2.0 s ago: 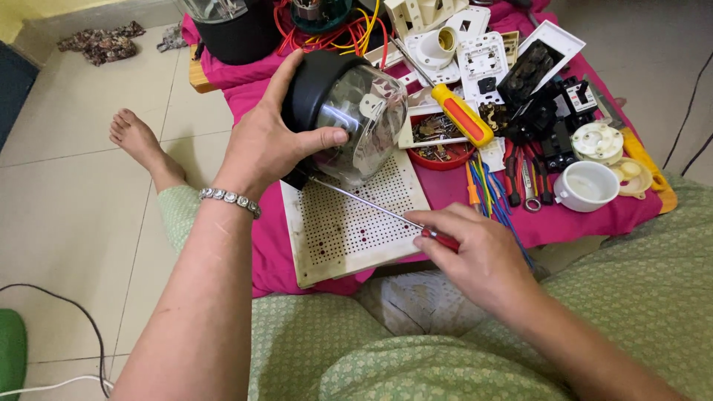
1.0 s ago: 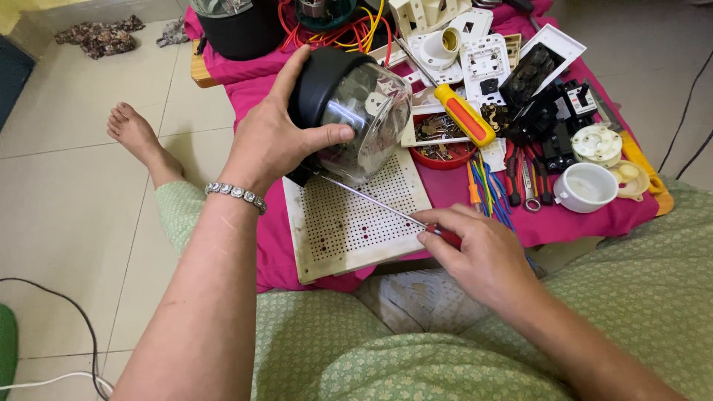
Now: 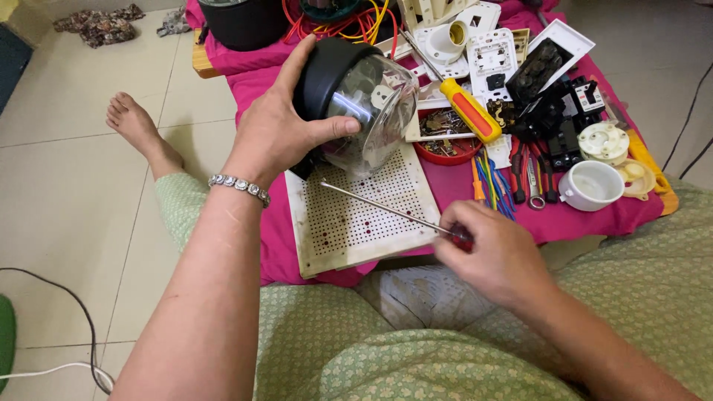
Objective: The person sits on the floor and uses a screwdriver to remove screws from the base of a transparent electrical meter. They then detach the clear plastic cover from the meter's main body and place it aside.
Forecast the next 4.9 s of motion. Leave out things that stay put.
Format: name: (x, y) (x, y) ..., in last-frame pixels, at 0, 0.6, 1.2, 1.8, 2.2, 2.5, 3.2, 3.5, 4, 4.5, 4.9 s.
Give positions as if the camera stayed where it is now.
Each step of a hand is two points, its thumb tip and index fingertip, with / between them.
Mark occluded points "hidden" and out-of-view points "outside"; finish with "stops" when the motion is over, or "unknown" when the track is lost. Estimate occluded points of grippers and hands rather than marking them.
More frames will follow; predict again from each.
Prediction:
red-handled screwdriver: (401, 214) (321, 160) (321, 156) (342, 159) (477, 131) (469, 127) (428, 128) (425, 127) (437, 144) (451, 163) (458, 170)
black electric meter body: (334, 97) (331, 97) (332, 98) (333, 95) (331, 93) (329, 94) (337, 95) (339, 97) (344, 94) (348, 96) (351, 95)
left hand: (353, 137)/(313, 39) (354, 139)/(308, 40) (359, 142)/(307, 39) (356, 137)/(308, 39) (352, 138)/(306, 39) (352, 138)/(305, 38) (356, 152)/(312, 41) (357, 150)/(316, 40) (366, 157)/(354, 45) (353, 163)/(353, 47) (348, 162)/(356, 48)
right hand: (438, 241)/(439, 236) (323, 206)/(315, 191) (322, 199)/(319, 187) (358, 193)/(352, 185) (467, 157)/(460, 150) (448, 143)/(447, 131) (402, 100)/(397, 105) (391, 102)/(394, 110) (402, 148)/(418, 129) (466, 195)/(460, 166) (476, 202)/(468, 174)

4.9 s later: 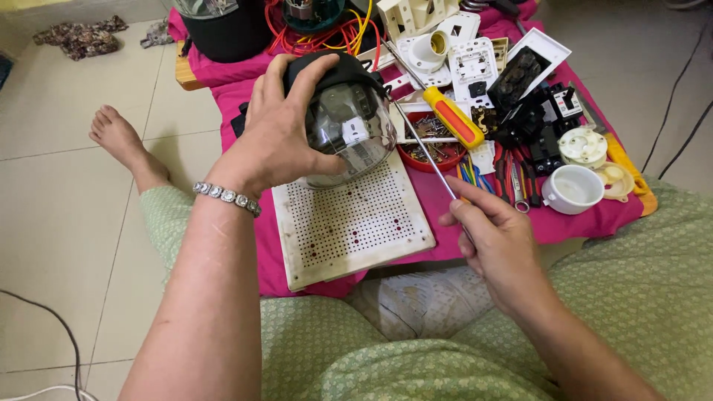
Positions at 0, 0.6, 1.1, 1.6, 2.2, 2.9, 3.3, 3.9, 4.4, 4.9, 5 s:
red-handled screwdriver: (439, 176) (437, 176) (438, 177) (436, 178) (442, 189) (442, 173) (442, 174) (456, 180) (410, 84) (453, 98) (459, 114)
right hand: (457, 207)/(449, 180) (457, 205)/(445, 180) (458, 206)/(447, 182) (450, 209)/(443, 182) (464, 203)/(442, 183) (454, 200)/(448, 185) (456, 200)/(447, 183) (467, 203)/(456, 189) (395, 96)/(392, 111) (439, 136)/(449, 139) (449, 144)/(461, 145)

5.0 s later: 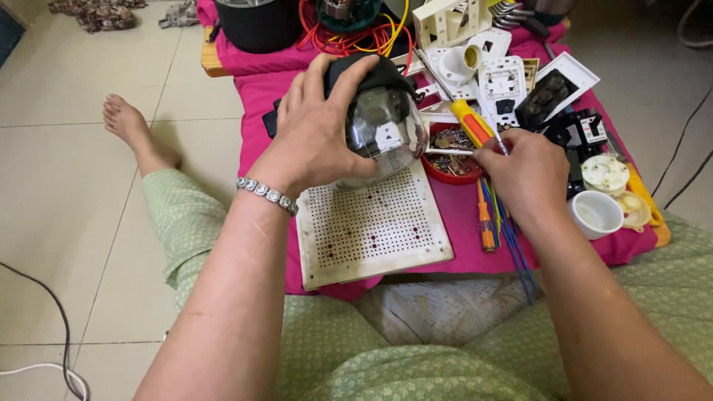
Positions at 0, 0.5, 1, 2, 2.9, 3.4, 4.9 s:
red-handled screwdriver: (494, 125) (477, 133) (429, 139) (433, 139) (432, 141) (437, 147) (464, 159)
black electric meter body: (365, 106) (366, 106) (358, 109) (361, 105) (353, 104) (356, 112) (342, 111)
clear meter cover with black ring: (383, 134) (384, 133) (379, 135) (373, 143) (370, 148) (377, 161) (404, 182)
left hand: (367, 174)/(374, 60) (371, 176)/(369, 58) (377, 179)/(377, 59) (342, 75)/(355, 59) (342, 116)/(332, 73) (351, 125)/(329, 77) (329, 119)/(295, 85)
right hand: (481, 154)/(492, 157) (456, 142)/(450, 134) (429, 108)/(403, 125) (429, 137)/(412, 143) (426, 137)/(408, 141) (434, 154)/(418, 149) (456, 157)/(437, 164)

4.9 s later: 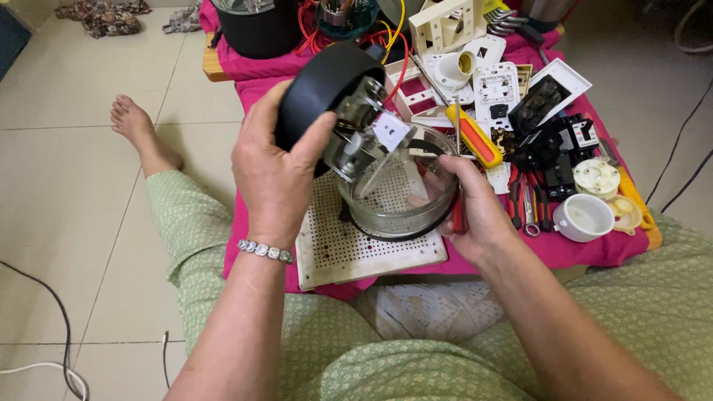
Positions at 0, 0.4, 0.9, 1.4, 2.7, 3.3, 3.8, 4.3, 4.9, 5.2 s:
red-handled screwdriver: (458, 162) (460, 155) (457, 151) (485, 143) (492, 22) (423, 32) (376, 36) (403, 40) (423, 72) (449, 88)
black electric meter body: (338, 111) (273, 103) (267, 122) (284, 148) (374, 192) stops
clear meter cover with black ring: (399, 184) (397, 179) (398, 178) (422, 162) (422, 58) (364, 68) (329, 91) (277, 80) (289, 86) (285, 80)
left hand: (326, 121)/(294, 87) (211, 99)/(228, 112) (210, 117)/(236, 141) (236, 148)/(259, 160) (325, 163)/(327, 174) (286, 42)/(333, 82) (294, 119)/(284, 99) (254, 104)/(232, 92) (271, 95)/(246, 101) (260, 98)/(235, 96)
right hand: (449, 160)/(432, 167) (446, 154)/(434, 164) (445, 161)/(437, 160) (475, 147)/(466, 141) (479, 36)/(468, 43) (402, 31)/(408, 42) (354, 47)/(368, 52) (384, 55)/(392, 58) (406, 84)/(411, 86) (433, 108)/(437, 107)

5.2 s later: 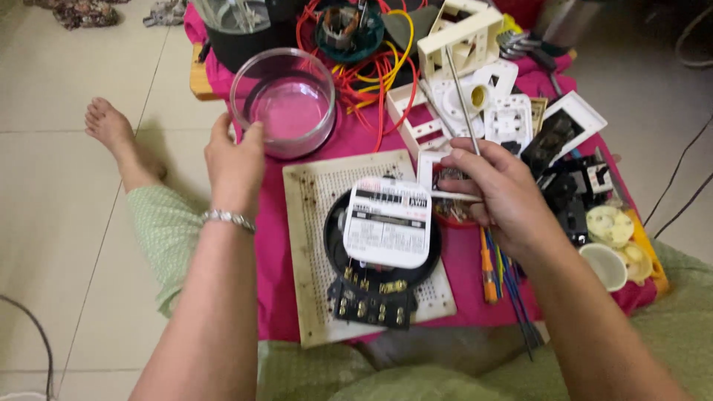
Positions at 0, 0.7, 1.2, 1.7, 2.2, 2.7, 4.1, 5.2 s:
red-handled screwdriver: (470, 128) (454, 213) (431, 205) (423, 171) (429, 186) (432, 188) (441, 212) (439, 214)
black electric meter body: (382, 245) (382, 245) (380, 241) (375, 226) (381, 224) (379, 220) (386, 240) (390, 252)
left hand: (256, 126)/(227, 120) (316, 194)/(303, 193) (314, 207)/(291, 194) (315, 213)/(319, 202) (347, 176)/(358, 160) (346, 174)/(361, 158) (350, 188)/(368, 175) (352, 195)/(373, 185)
right hand: (453, 152)/(454, 145) (444, 239)/(444, 225) (435, 238)/(429, 222) (427, 203)/(424, 192) (430, 215)/(428, 198) (432, 214)/(432, 208) (434, 241)/(437, 233) (441, 253)/(440, 241)

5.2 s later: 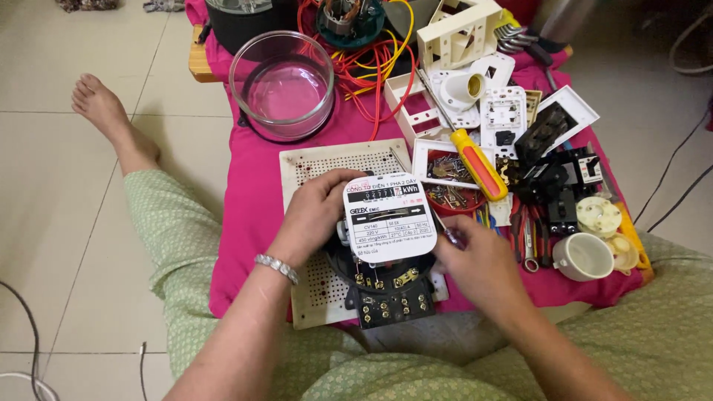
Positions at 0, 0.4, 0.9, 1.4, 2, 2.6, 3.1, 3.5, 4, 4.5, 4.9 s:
red-handled screwdriver: (432, 209) (462, 203) (444, 109) (467, 100) (454, 135) (472, 152) (488, 170) (495, 169) (454, 138) (501, 114) (414, 129)
left hand: (349, 188)/(369, 179) (355, 168)/(366, 153) (370, 159)/(379, 144) (361, 166)/(366, 162) (359, 173)/(371, 174) (359, 183)/(364, 168) (336, 170)/(347, 169) (326, 165)/(344, 166) (328, 164)/(346, 168) (332, 170)/(343, 167) (328, 231)/(322, 214)
right hand: (433, 247)/(433, 236) (457, 183)/(436, 166) (452, 118)/(436, 100) (443, 108)/(430, 112) (416, 157)/(406, 149) (425, 170)/(415, 157) (437, 184)/(426, 171) (442, 178)/(435, 161) (412, 165)/(407, 158) (461, 135)/(445, 111) (419, 155)/(418, 173)

